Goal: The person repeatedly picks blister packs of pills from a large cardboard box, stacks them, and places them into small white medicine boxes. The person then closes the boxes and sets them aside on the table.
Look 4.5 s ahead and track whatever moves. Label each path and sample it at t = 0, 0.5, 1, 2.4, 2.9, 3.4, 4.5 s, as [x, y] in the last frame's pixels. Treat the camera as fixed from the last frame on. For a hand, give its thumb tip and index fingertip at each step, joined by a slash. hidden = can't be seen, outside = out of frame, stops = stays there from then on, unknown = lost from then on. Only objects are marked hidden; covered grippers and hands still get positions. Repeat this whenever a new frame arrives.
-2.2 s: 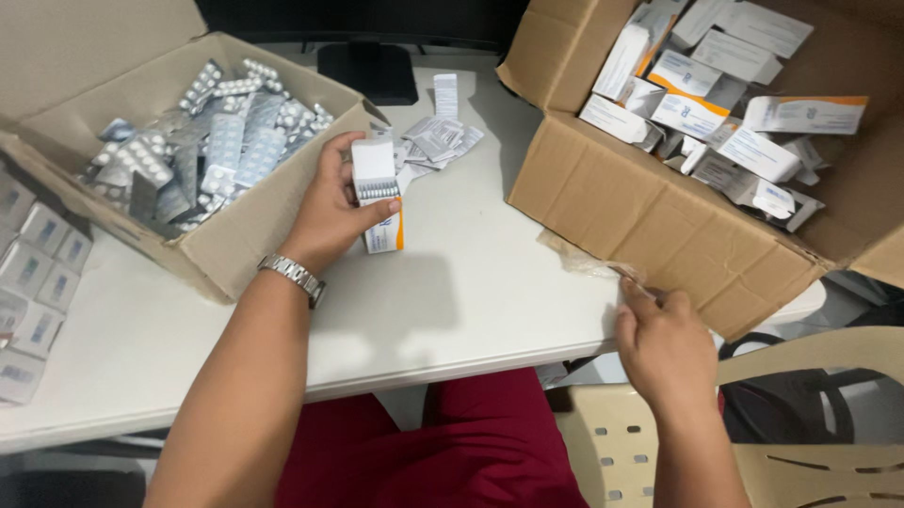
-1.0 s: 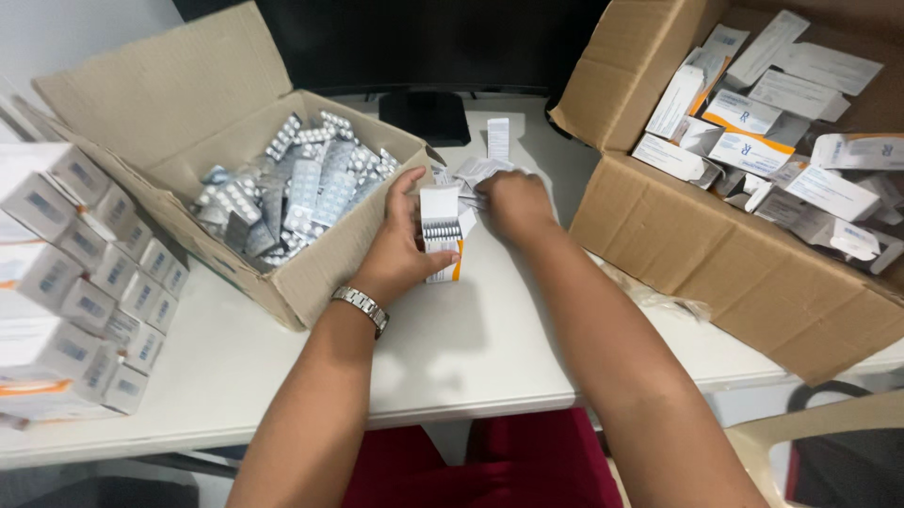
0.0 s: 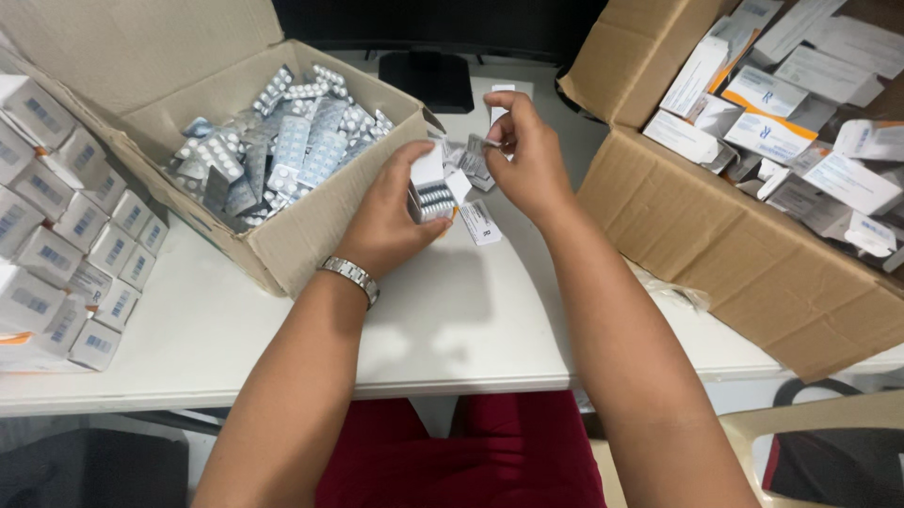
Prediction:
small white and orange medicine box: [432, 195] [432, 194] [440, 199] [431, 196] [422, 199] [419, 205] [432, 214]
folded paper leaflet: [493, 135] [451, 143] [438, 170] hidden hidden hidden hidden
left hand: [448, 223]/[432, 144] [449, 223]/[420, 132] [457, 222]/[424, 123] [449, 202]/[404, 158] [435, 215]/[405, 184] [434, 214]/[400, 187] [422, 191]/[422, 183]
right hand: [489, 147]/[486, 106] [463, 143]/[458, 130] [450, 165]/[438, 152] [430, 198]/[424, 174] [442, 163]/[436, 137] [432, 177]/[420, 162] [441, 190]/[434, 179]

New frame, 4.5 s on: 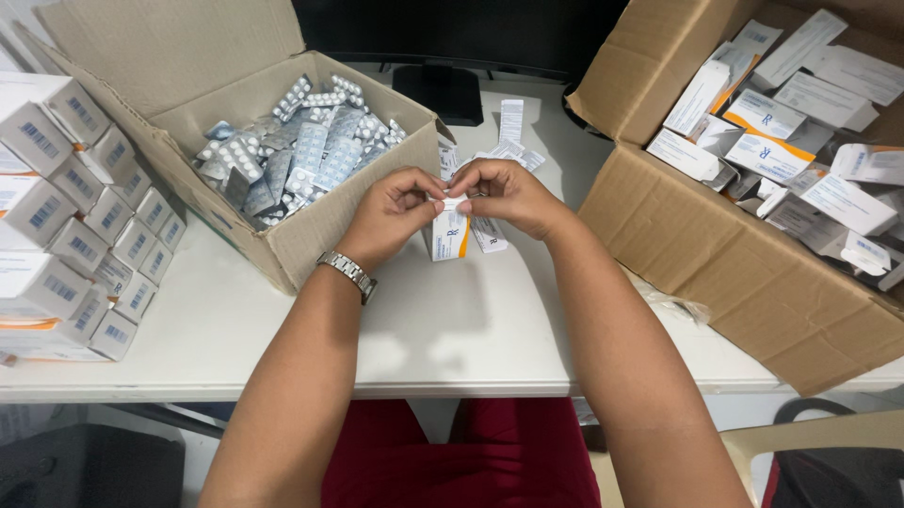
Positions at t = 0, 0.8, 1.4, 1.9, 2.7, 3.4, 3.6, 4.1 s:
small white and orange medicine box: [449, 229] [446, 226] [447, 225] [449, 218] [300, 225] [159, 231] [164, 222] [189, 228]
left hand: [441, 206]/[441, 198] [440, 212]/[439, 203] [442, 234]/[438, 212] [455, 221]/[452, 196] [193, 327]/[215, 303] [238, 256]/[241, 259] [235, 248]/[240, 246] [168, 234]/[168, 234]
right hand: [460, 206]/[454, 195] [455, 203]/[457, 198] [467, 212]/[453, 204] [457, 203]/[464, 192] [410, 213]/[409, 203] [397, 230]/[383, 185] [395, 237]/[381, 208] [402, 238]/[391, 227]

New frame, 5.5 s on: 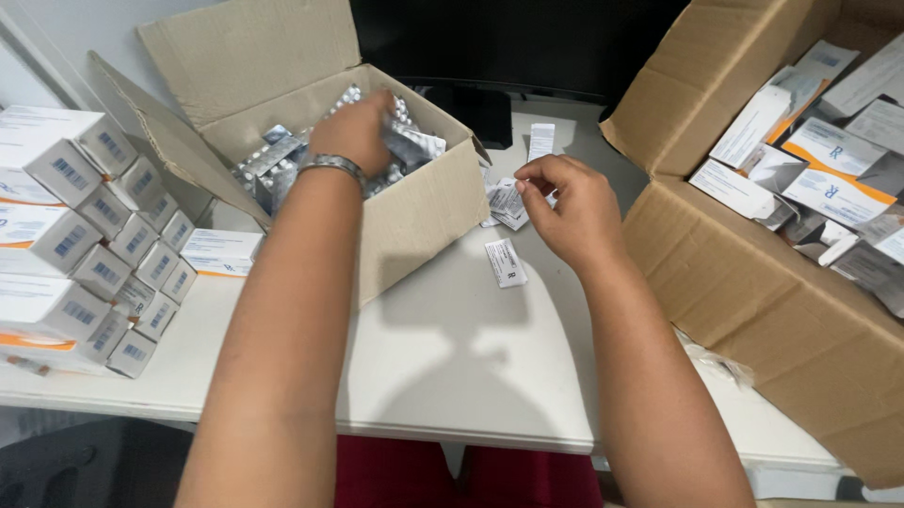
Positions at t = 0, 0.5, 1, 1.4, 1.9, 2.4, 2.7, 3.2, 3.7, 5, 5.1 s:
stack of pill blister packs: [401, 138] [337, 62] [501, 245] [493, 248] [495, 241] [508, 233] [506, 234] [501, 238] [513, 227] [491, 224] [483, 246]
left hand: [373, 146]/[386, 101] [303, 33]/outside [498, 233]/[490, 205] [489, 248]/[485, 216] [488, 244]/[487, 206] [494, 224]/[489, 203] [492, 217]/[489, 205] [497, 216]/[490, 192] [486, 212]/[491, 194] [479, 197]/[501, 198] [482, 211]/[498, 211]
right hand: [523, 184]/[520, 178] [512, 194]/[510, 186] [556, 186]/[545, 190] [523, 258]/[523, 233] [535, 216]/[536, 200] [531, 197]/[528, 184] [527, 205]/[517, 193] [503, 229]/[502, 207] [517, 211]/[512, 199] [498, 237]/[488, 207] [491, 264]/[478, 242]

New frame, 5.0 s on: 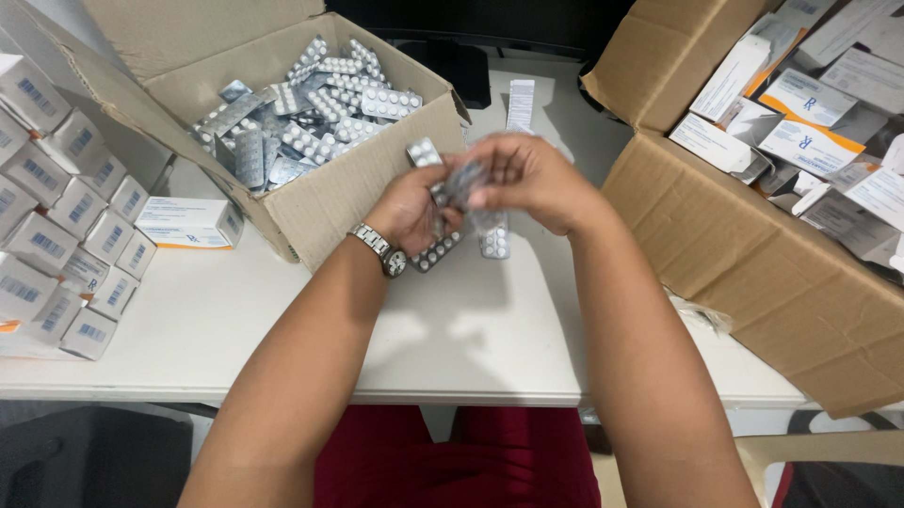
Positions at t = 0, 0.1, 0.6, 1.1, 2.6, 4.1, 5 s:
stack of pill blister packs: [463, 190] [456, 214] [459, 204] [503, 144] [516, 130] [498, 141] [526, 119]
silver pill blister pack: [438, 250] [438, 250] [438, 250] [438, 250] [438, 250] [430, 140] hidden
left hand: [450, 163]/[473, 164] [455, 178]/[471, 178] [456, 173]/[467, 185] [475, 176]/[448, 149] [463, 223]/[456, 173] [441, 138]/[434, 109] [506, 236]/[494, 204]
right hand: [470, 203]/[459, 171] [464, 231]/[450, 209] [455, 225]/[447, 206] [511, 142]/[505, 114] [523, 119]/[516, 86] [508, 129]/[492, 101] [534, 110]/[540, 73]

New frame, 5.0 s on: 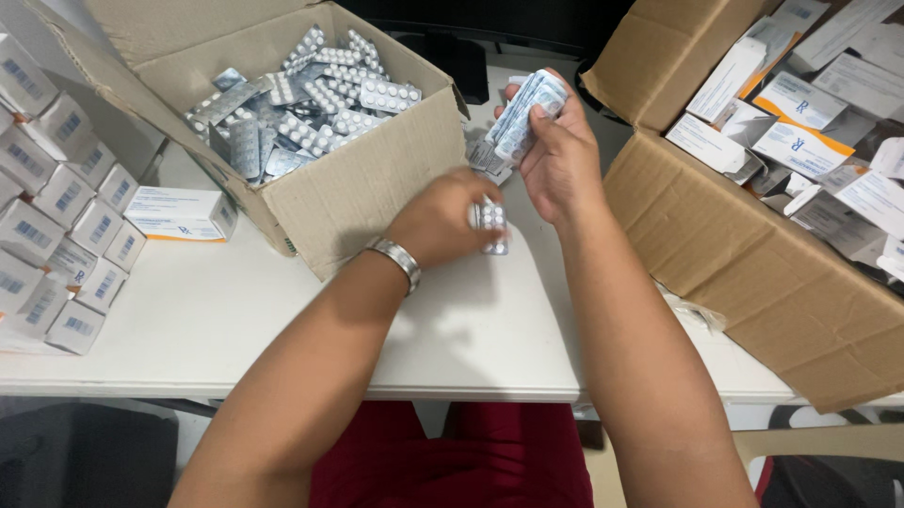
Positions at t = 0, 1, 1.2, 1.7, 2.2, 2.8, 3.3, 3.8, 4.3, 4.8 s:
stack of pill blister packs: [527, 116] [527, 108] [529, 105] [476, 152] [483, 144] [496, 127] [523, 109] [497, 114] stops
silver pill blister pack: [492, 226] [472, 151] [467, 139] hidden hidden hidden hidden hidden hidden hidden
silver pill blister pack: [388, 95] [388, 95] [388, 95] [388, 95] [388, 95] [387, 80] [430, 114] [430, 97] hidden hidden
left hand: [505, 232]/[493, 200] [455, 175]/[458, 142] [455, 163]/[456, 132] [444, 162]/[438, 121] [396, 107]/[398, 73] [358, 69]/[363, 64] [389, 125]/[395, 129] [411, 119]/[420, 112] [426, 127]/[449, 94] [298, 118]/[283, 87]
right hand: [536, 106]/[542, 69] [541, 100]/[524, 79] [542, 98]/[534, 78] [491, 152]/[477, 118] [491, 138]/[482, 110] [512, 112]/[498, 89] [543, 106]/[527, 83] [524, 101]/[495, 94] [528, 101]/[499, 87] [523, 103]/[504, 65]

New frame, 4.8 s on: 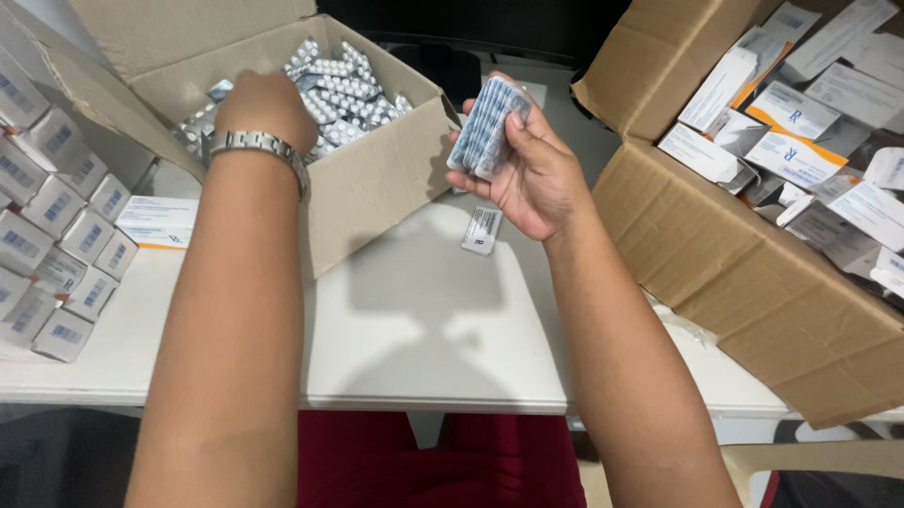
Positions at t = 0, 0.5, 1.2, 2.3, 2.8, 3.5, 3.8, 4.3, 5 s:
stack of pill blister packs: [489, 128] [483, 132] [480, 136] [438, 198] [440, 208] [509, 113] [496, 121] [490, 128] [475, 140]
silver pill blister pack: hidden [293, 84] [350, 129] hidden hidden hidden hidden hidden hidden
silver pill blister pack: hidden hidden hidden hidden hidden hidden hidden [313, 97] [466, 147]
left hand: [295, 128]/[281, 98] [293, 101]/[283, 60] [329, 106]/[371, 65] [432, 143]/[448, 147] [446, 157]/[461, 157] [360, 65]/[374, 41] [255, 118]/[232, 105] [318, 83]/[300, 63] [472, 131]/[464, 112]
right hand: [516, 114]/[498, 76] [506, 116]/[492, 80] [503, 120]/[488, 85] [451, 228]/[427, 185] [444, 241]/[413, 180] [512, 114]/[508, 86] [508, 116]/[494, 101] [500, 118]/[487, 101] [484, 128]/[469, 105]

